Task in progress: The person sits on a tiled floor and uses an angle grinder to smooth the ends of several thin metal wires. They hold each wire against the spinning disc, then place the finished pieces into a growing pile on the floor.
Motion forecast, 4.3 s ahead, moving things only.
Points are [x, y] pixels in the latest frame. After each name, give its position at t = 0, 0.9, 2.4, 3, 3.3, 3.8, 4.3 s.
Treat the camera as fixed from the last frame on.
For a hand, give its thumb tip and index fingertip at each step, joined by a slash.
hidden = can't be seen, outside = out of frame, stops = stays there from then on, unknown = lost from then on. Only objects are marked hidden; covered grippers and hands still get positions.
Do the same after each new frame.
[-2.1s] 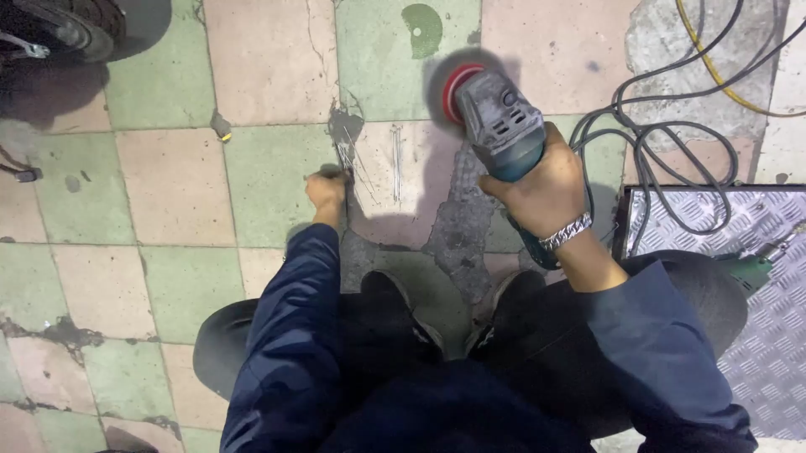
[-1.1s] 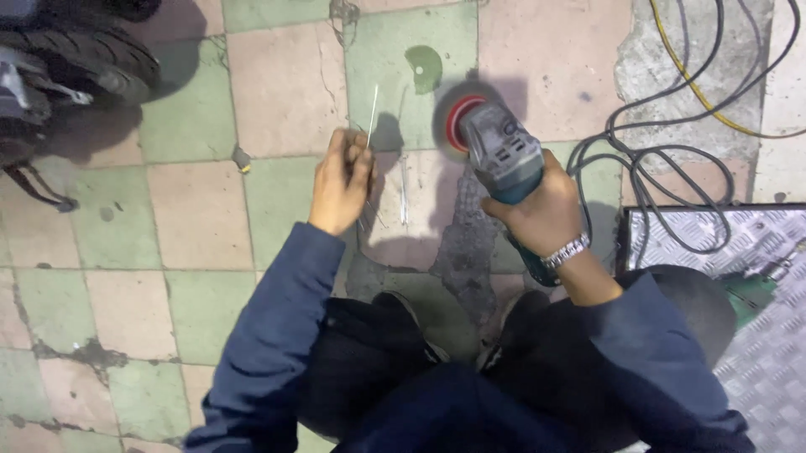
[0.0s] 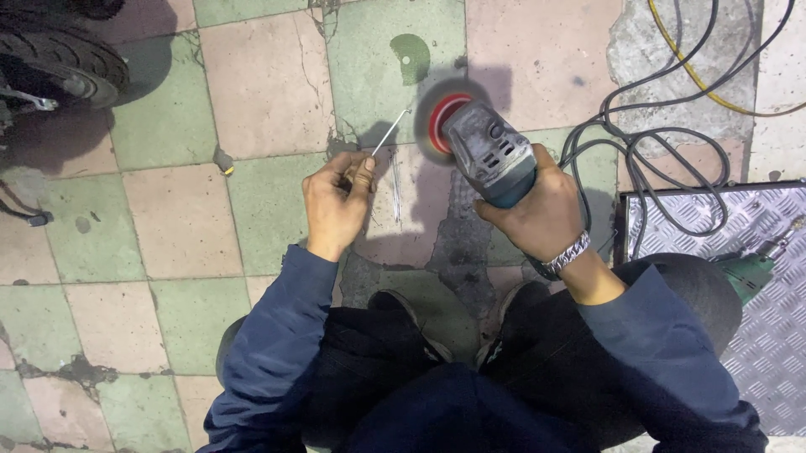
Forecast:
angle grinder with red wire brush: [496, 164] [478, 171] [487, 163] stops
thin metal wire spoke: [384, 138] [384, 151] [362, 139] [387, 150] stops
left hand: [371, 163]/[375, 165] [373, 166]/[376, 172] [351, 157]/[354, 150] [374, 164]/[374, 164] [372, 164]/[373, 164] [379, 171]/[374, 167] [380, 172]/[373, 163]

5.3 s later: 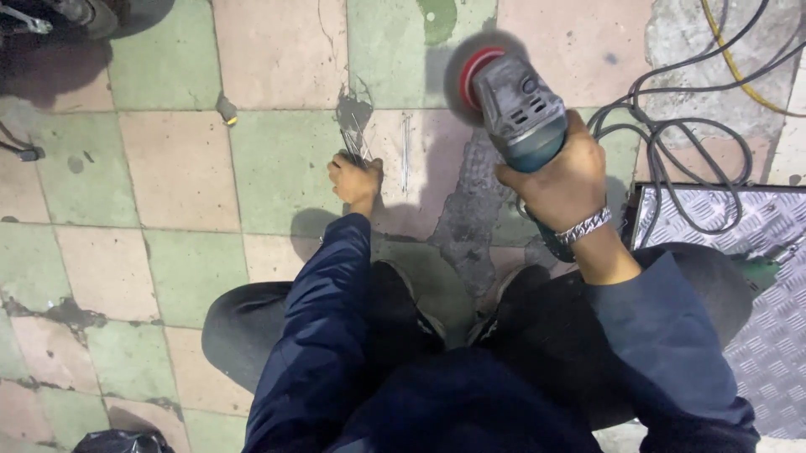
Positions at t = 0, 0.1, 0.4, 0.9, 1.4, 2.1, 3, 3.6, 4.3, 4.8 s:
angle grinder with red wire brush: [525, 122] [524, 125] [530, 118] [533, 120] [533, 126] [524, 129] [518, 138] [514, 136] [503, 142] [504, 141]
thin metal wire spoke: hidden hidden hidden [386, 135] [407, 88] [410, 102] [414, 103] [411, 118] [404, 121] [403, 121]
left hand: [376, 164]/[341, 158] [371, 165]/[345, 159] [402, 167]/[396, 165] [392, 142]/[386, 139] [381, 110]/[387, 112] [392, 120]/[401, 118] [392, 125]/[400, 130] [397, 144]/[403, 131] [386, 154]/[391, 140] [384, 152]/[389, 140]
right hand: [489, 172]/[539, 131] [491, 173]/[540, 131] [499, 169]/[545, 127] [503, 167]/[552, 123] [503, 172]/[550, 128] [500, 175]/[542, 129] [495, 183]/[538, 137] [502, 179]/[540, 131] [502, 185]/[535, 135] [499, 185]/[534, 139]

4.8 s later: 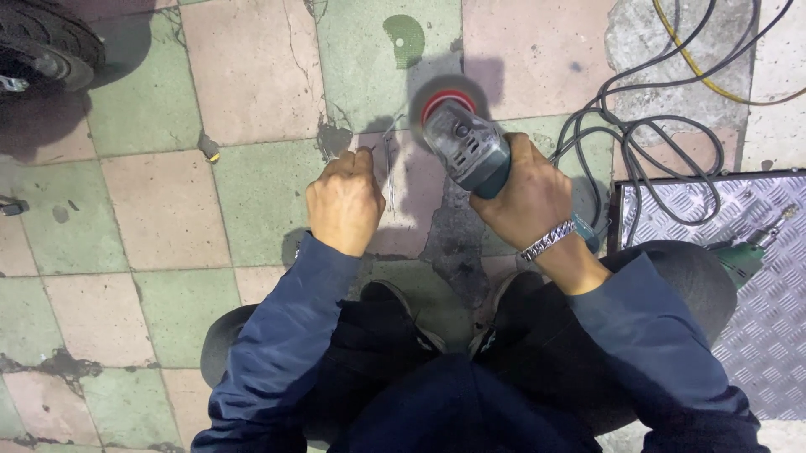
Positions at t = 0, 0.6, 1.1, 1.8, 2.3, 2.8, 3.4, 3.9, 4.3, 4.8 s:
angle grinder with red wire brush: [477, 155] [486, 146] [489, 145] [494, 144] [488, 147] [485, 144] [490, 145] stops
thin metal wire spoke: [377, 145] [370, 142] [361, 132] [318, 138] [331, 101] [383, 140] stops
left hand: [361, 176]/[365, 164] [350, 167]/[358, 163] [337, 158]/[346, 155] [325, 144]/[321, 110] [309, 126]/[327, 119] [373, 150]/[381, 155] [371, 154]/[378, 160] [382, 159]/[380, 158] [374, 154]/[380, 162] [374, 154]/[387, 168]

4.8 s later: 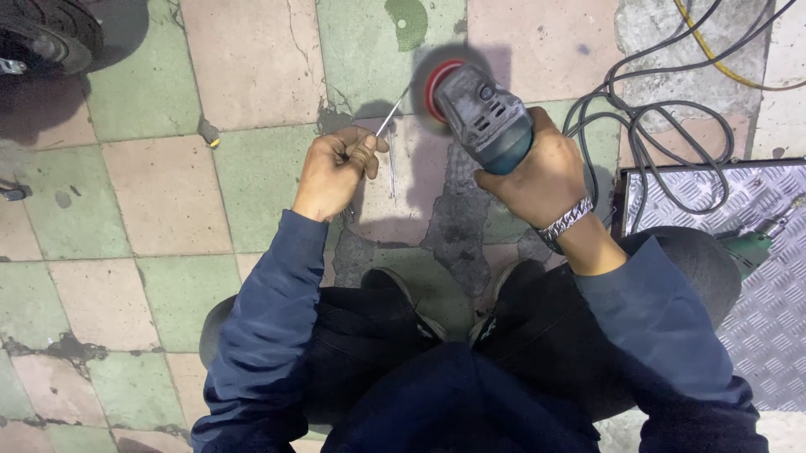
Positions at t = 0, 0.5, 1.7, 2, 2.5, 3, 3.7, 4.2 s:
angle grinder with red wire brush: [494, 128] [492, 129] [475, 140] [478, 134] [483, 129] [494, 125] [496, 107] [494, 117]
thin metal wire spoke: [384, 123] [388, 129] [323, 183] [323, 183] [323, 183] [323, 183] hidden hidden
thin metal wire spoke: hidden hidden hidden hidden hidden hidden [334, 115] [362, 111]
left hand: [373, 137]/[386, 152] [382, 151]/[381, 149] [330, 187]/[322, 188] [321, 185]/[316, 183] [385, 175]/[385, 173] [392, 170]/[387, 166] [303, 136]/[324, 145] [353, 126]/[361, 124]
right hand: [472, 178]/[513, 126] [469, 178]/[512, 130] [458, 185]/[494, 136] [463, 182]/[501, 140] [464, 173]/[501, 125] [476, 172]/[516, 130] [477, 156]/[516, 111] [471, 170]/[509, 121]

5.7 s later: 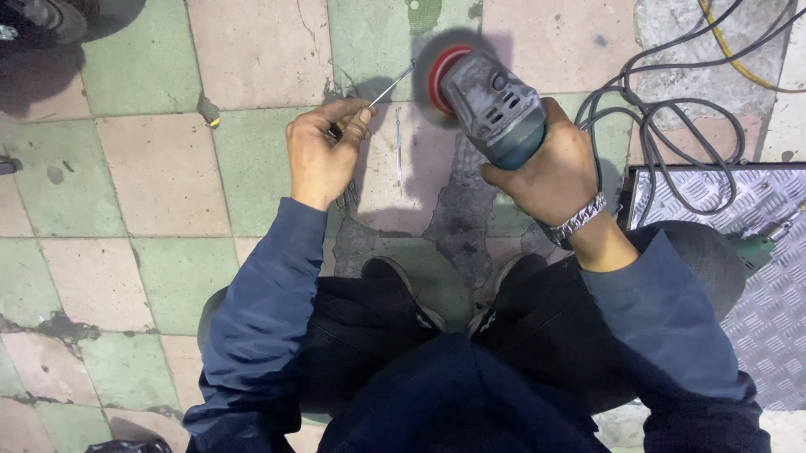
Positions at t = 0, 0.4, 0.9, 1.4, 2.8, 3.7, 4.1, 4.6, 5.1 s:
angle grinder with red wire brush: [505, 120] [505, 118] [491, 127] [487, 130] [496, 122] [504, 116] [505, 115] [501, 120] [497, 119]
thin metal wire spoke: [379, 97] [371, 95] [371, 97] [370, 99] [354, 77] [393, 102] [395, 113] [389, 106] [385, 118]
left hand: [366, 112]/[373, 106] [358, 109]/[365, 100] [356, 111]/[361, 106] [355, 114]/[362, 111] [349, 100]/[344, 82] [381, 119]/[387, 118] [389, 131]/[386, 123] [378, 121]/[382, 119] [372, 127]/[378, 129]

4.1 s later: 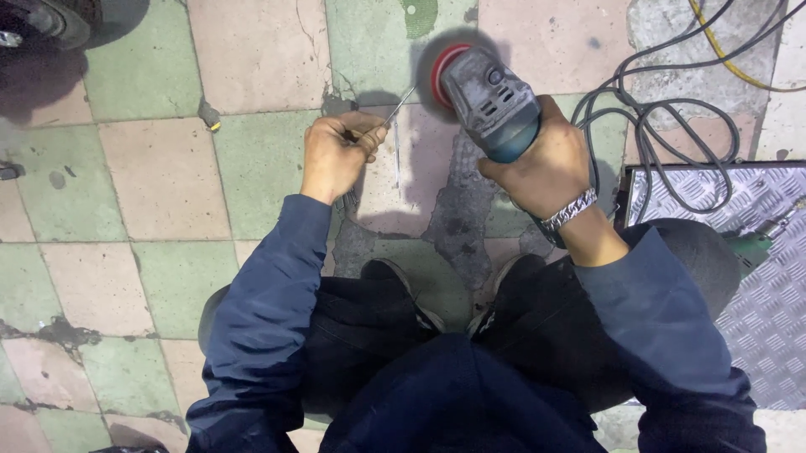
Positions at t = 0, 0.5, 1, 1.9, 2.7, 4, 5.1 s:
angle grinder with red wire brush: [500, 113] [496, 118] [492, 118] [508, 90] [518, 190] [540, 176] [493, 196]
thin metal wire spoke: [393, 113] [387, 107] [383, 118] [309, 167] hidden hidden hidden
thin metal wire spoke: hidden hidden hidden hidden hidden [402, 144] [418, 183]
left hand: [386, 132]/[383, 124] [375, 122]/[380, 120] [370, 127]/[376, 128] [316, 168]/[310, 166] [364, 149]/[362, 139] [394, 118]/[393, 124] [403, 193]/[408, 191]
right hand: [480, 165]/[519, 114] [477, 168]/[519, 119] [478, 167]/[514, 119] [482, 131]/[513, 95] [496, 200]/[502, 185] [517, 195]/[523, 177] [482, 222]/[505, 192]

